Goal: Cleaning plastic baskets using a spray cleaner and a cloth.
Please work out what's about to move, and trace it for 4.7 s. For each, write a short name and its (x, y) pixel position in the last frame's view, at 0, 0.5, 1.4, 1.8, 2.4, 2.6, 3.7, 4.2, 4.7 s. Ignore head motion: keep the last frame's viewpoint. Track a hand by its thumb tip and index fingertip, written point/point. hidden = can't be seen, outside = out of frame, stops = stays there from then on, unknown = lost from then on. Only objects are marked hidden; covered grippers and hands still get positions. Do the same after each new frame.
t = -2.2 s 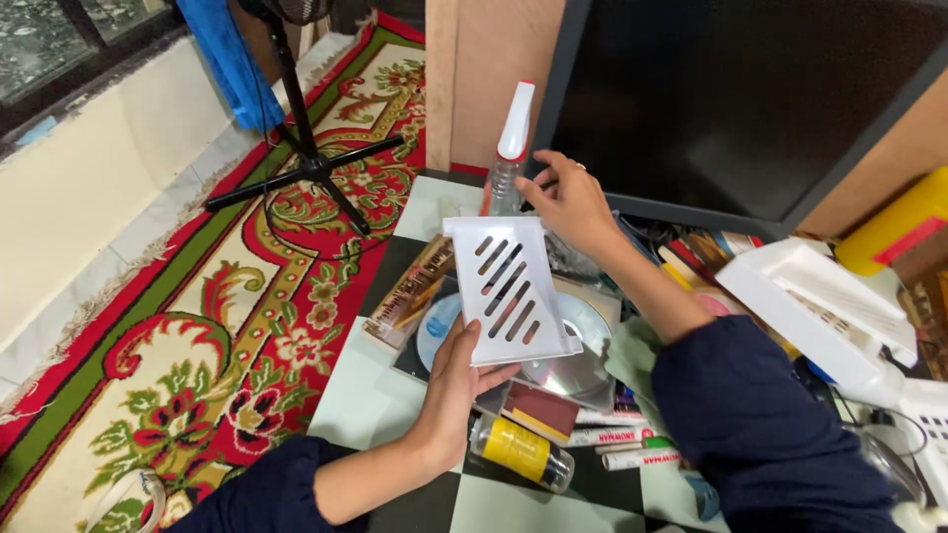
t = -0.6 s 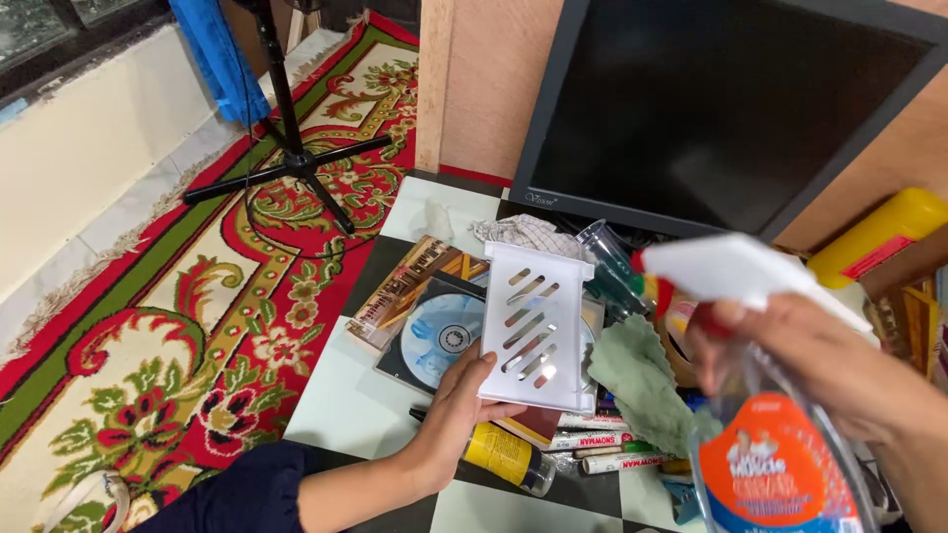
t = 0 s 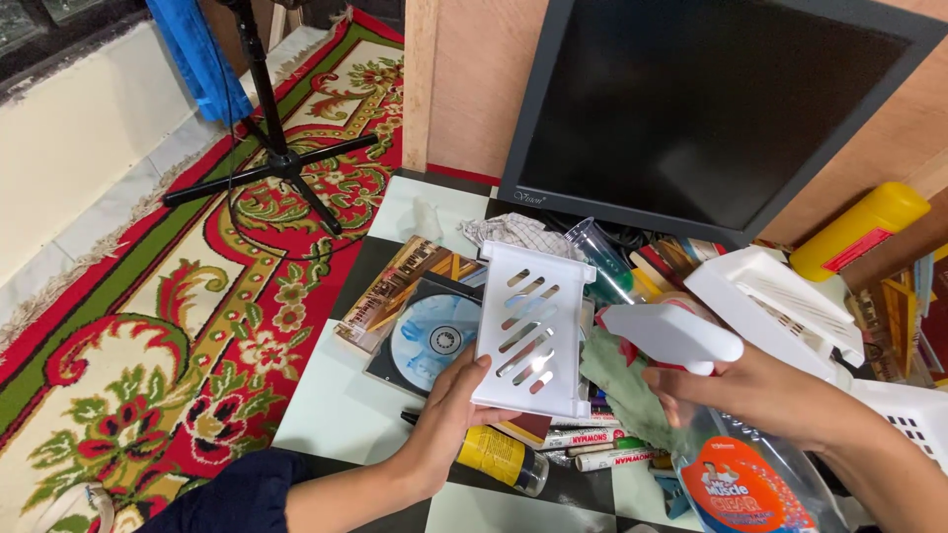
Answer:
white plastic basket panel with diagonal slots: (533, 330) (474, 350) (454, 350) (464, 324) (479, 332) (464, 339) (437, 336) (445, 339) (450, 341)
clear spray bottle with white trigger and orange label: (726, 444) (663, 438) (619, 418) (594, 440) (587, 424) (612, 373) (465, 175) (462, 178) (449, 169)
left hand: (479, 360)/(486, 343) (418, 382)/(441, 356) (400, 387)/(428, 362) (403, 354)/(443, 345) (419, 360)/(443, 345) (409, 369)/(427, 339) (387, 370)/(401, 336) (396, 372)/(409, 345) (402, 375)/(417, 348)
right hand: (666, 382)/(639, 347) (593, 385)/(580, 372) (540, 365)/(531, 357) (533, 407)/(521, 396) (536, 382)/(511, 365) (578, 338)/(558, 310) (450, 131)/(466, 112) (456, 124)/(464, 118) (437, 156)/(459, 135)

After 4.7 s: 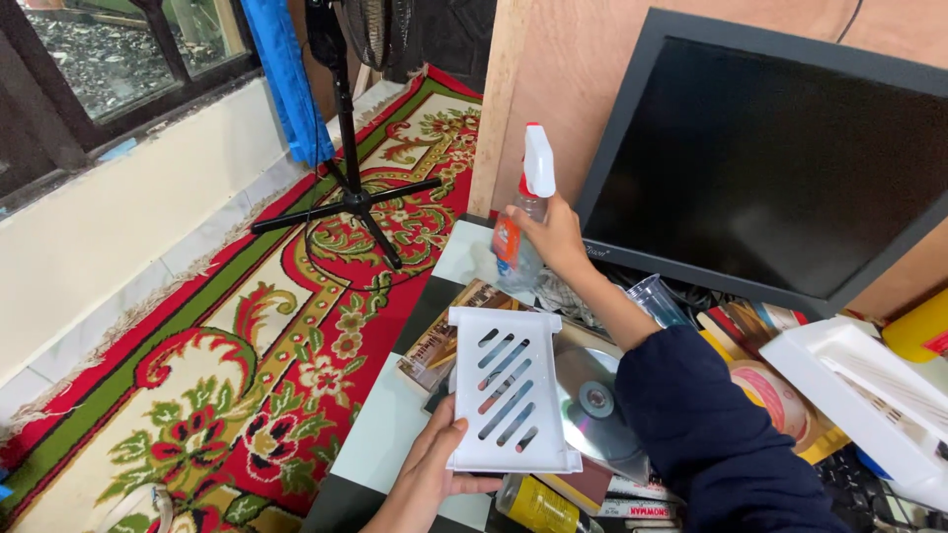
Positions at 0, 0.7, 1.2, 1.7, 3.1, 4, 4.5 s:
white plastic basket panel with diagonal slots: (508, 391) (510, 393) (510, 389) (511, 388) (616, 386) (654, 456) (641, 412)
clear spray bottle with white trigger and orange label: (518, 222) (521, 211) (528, 218) (525, 230) (535, 235) stops
light green cloth: hidden hidden hidden hidden (691, 431) (658, 397) (659, 456)
left hand: (459, 420)/(474, 393) (460, 421)/(476, 394) (457, 417)/(472, 392) (460, 415)/(472, 393) (566, 409)/(580, 382) (586, 456)/(612, 423) (562, 418)/(591, 405)
right hand: (509, 210)/(531, 191) (513, 204)/(539, 183) (516, 209)/(543, 186) (519, 218)/(545, 197) (712, 486)/(713, 455) (682, 423)/(689, 398) (627, 522)/(603, 480)

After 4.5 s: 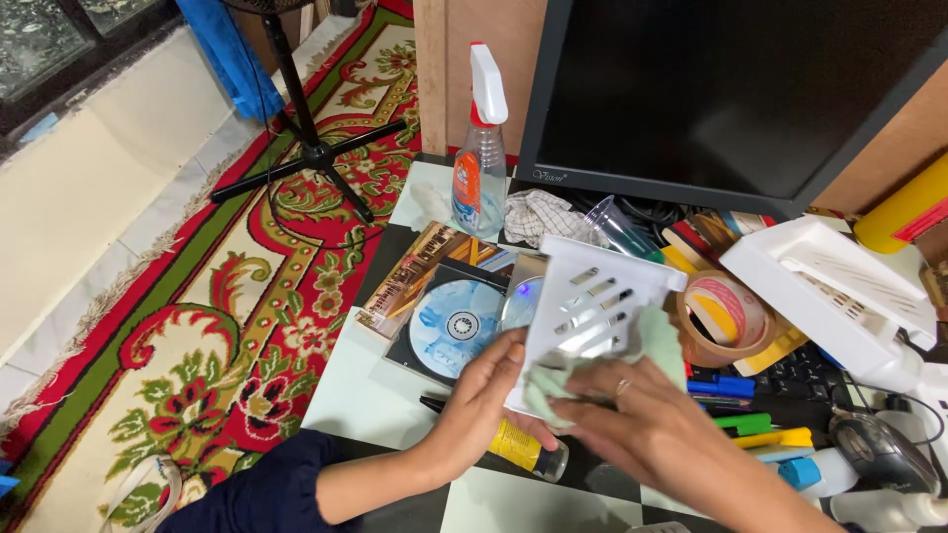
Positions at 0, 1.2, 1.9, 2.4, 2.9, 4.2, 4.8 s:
white plastic basket panel with diagonal slots: (595, 332) (606, 354) (587, 338) (579, 328) (587, 362) (628, 378) (587, 383)
light green cloth: (607, 373) (615, 378) (557, 353) (607, 388) (581, 290) (606, 439) (601, 409)
left hand: (514, 349)/(547, 331) (535, 370)/(560, 367) (520, 363)/(541, 351) (511, 349)/(533, 343) (521, 364)/(547, 360) (530, 379)/(573, 380) (522, 391)/(545, 372)
right hand: (584, 439)/(557, 404) (610, 434)/(586, 401) (558, 400)/(543, 360) (647, 444)/(604, 407) (603, 313)/(578, 285) (560, 466)/(623, 482) (596, 452)/(619, 433)

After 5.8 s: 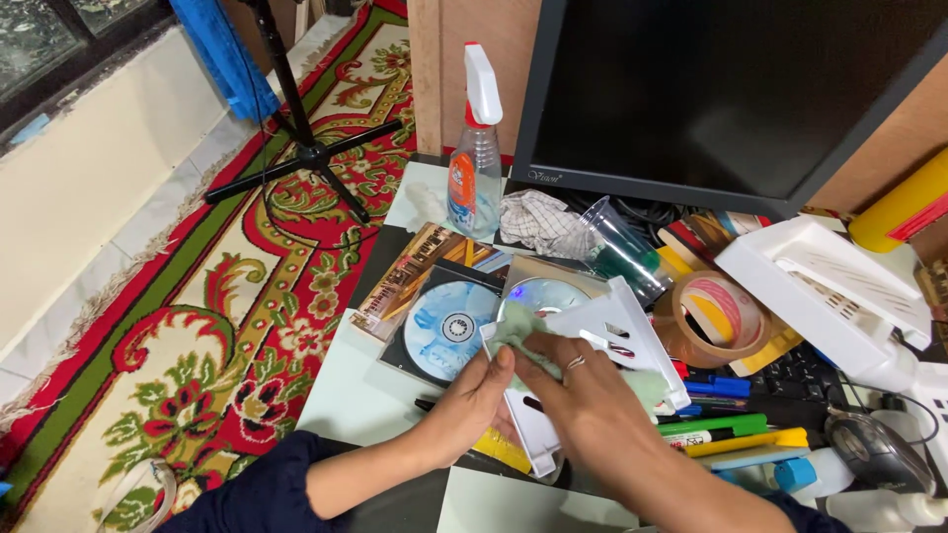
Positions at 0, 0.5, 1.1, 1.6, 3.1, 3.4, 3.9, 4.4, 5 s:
white plastic basket panel with diagonal slots: (582, 370) (583, 365) (655, 343) (627, 339) (629, 342) (616, 329) (620, 340) (628, 351) (629, 371)
light green cloth: (536, 338) (644, 301) (636, 312) (669, 291) (637, 346) (650, 358) (686, 305) (657, 366) (701, 387)
left hand: (508, 355)/(530, 353) (518, 331)/(547, 323) (580, 286)/(610, 300) (569, 285)/(599, 294) (553, 276)/(581, 299) (545, 264)/(575, 300) (557, 280)/(587, 312) (558, 281)/(580, 319) (573, 293)/(585, 317)
right hand: (549, 405)/(517, 350) (651, 350)/(633, 304) (629, 362)/(616, 324) (652, 338)/(648, 293) (594, 413)/(574, 381) (681, 404)/(640, 379) (670, 351)/(650, 302) (579, 431)/(565, 396) (701, 418)/(677, 393)

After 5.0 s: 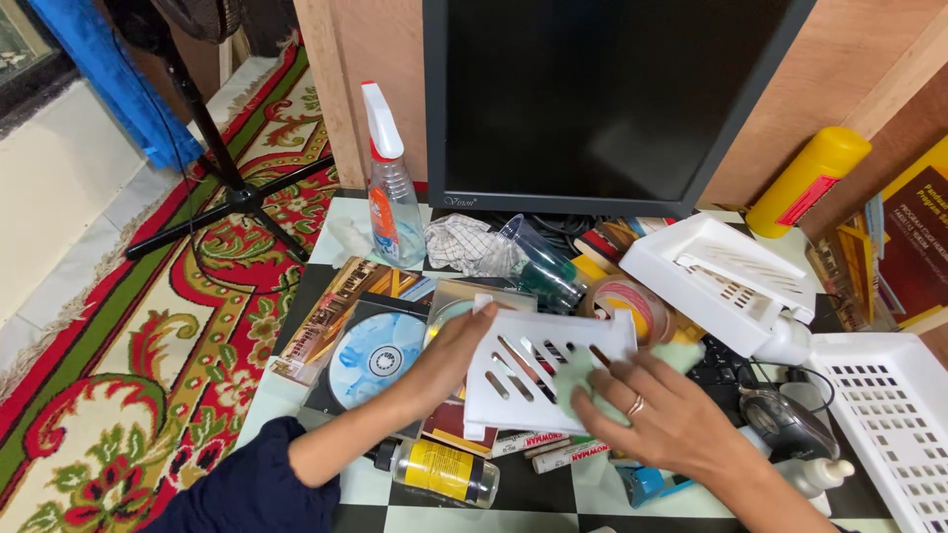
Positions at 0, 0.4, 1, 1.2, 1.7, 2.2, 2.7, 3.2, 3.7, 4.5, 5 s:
white plastic basket panel with diagonal slots: (547, 372) (560, 310) (529, 345) (536, 356) (554, 402) (545, 366) (549, 367) (545, 367) (531, 345) (518, 336) (513, 334)
light green cloth: (604, 378) (651, 383) (546, 381) (565, 351) (549, 320) (534, 361) (571, 310) (530, 313) (522, 389) (575, 321) (554, 374)
left hand: (483, 303)/(505, 325) (480, 345)/(515, 301) (490, 323)/(505, 309) (497, 327)/(508, 303) (519, 347)/(535, 330) (494, 324)/(521, 322) (502, 327)/(523, 319) (499, 325)/(524, 326) (483, 310)/(505, 302) (474, 304)/(495, 296) (471, 306)/(495, 303)
right hand: (609, 407)/(582, 387) (556, 380)/(558, 376) (549, 429)/(521, 390) (595, 395)/(555, 355) (558, 363)/(526, 313) (561, 401)/(510, 373) (577, 338)/(557, 297) (536, 364)/(509, 326) (559, 427)/(498, 405) (576, 359)/(560, 315) (561, 425)/(536, 372)

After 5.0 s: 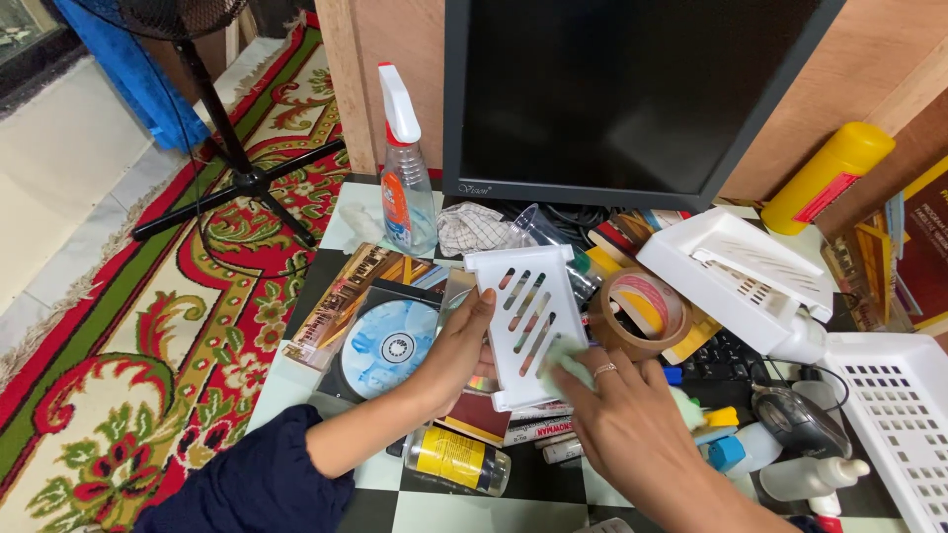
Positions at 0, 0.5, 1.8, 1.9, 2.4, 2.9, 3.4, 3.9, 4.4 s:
white plastic basket panel with diagonal slots: (530, 324) (552, 346) (558, 356) (555, 354) (556, 347) (565, 369) (552, 363) (545, 347) (557, 354)
light green cloth: (573, 366) (587, 291) (576, 300) (557, 319) (533, 368) (532, 318) (524, 370) (536, 417) (532, 422)
left hand: (489, 294)/(512, 292) (506, 308)/(527, 295) (509, 313)/(533, 310) (506, 313)/(528, 310) (512, 316)/(522, 300) (508, 308)/(543, 329) (489, 290)/(543, 321) (493, 298)/(519, 308) (531, 348)/(538, 320)
right hand: (579, 416)/(555, 363) (587, 329)/(567, 278) (577, 317)/(583, 286) (577, 347)/(582, 328) (552, 405)/(528, 363) (552, 349)/(543, 281) (521, 425)/(502, 342) (547, 458)/(519, 432) (536, 443)/(533, 428)

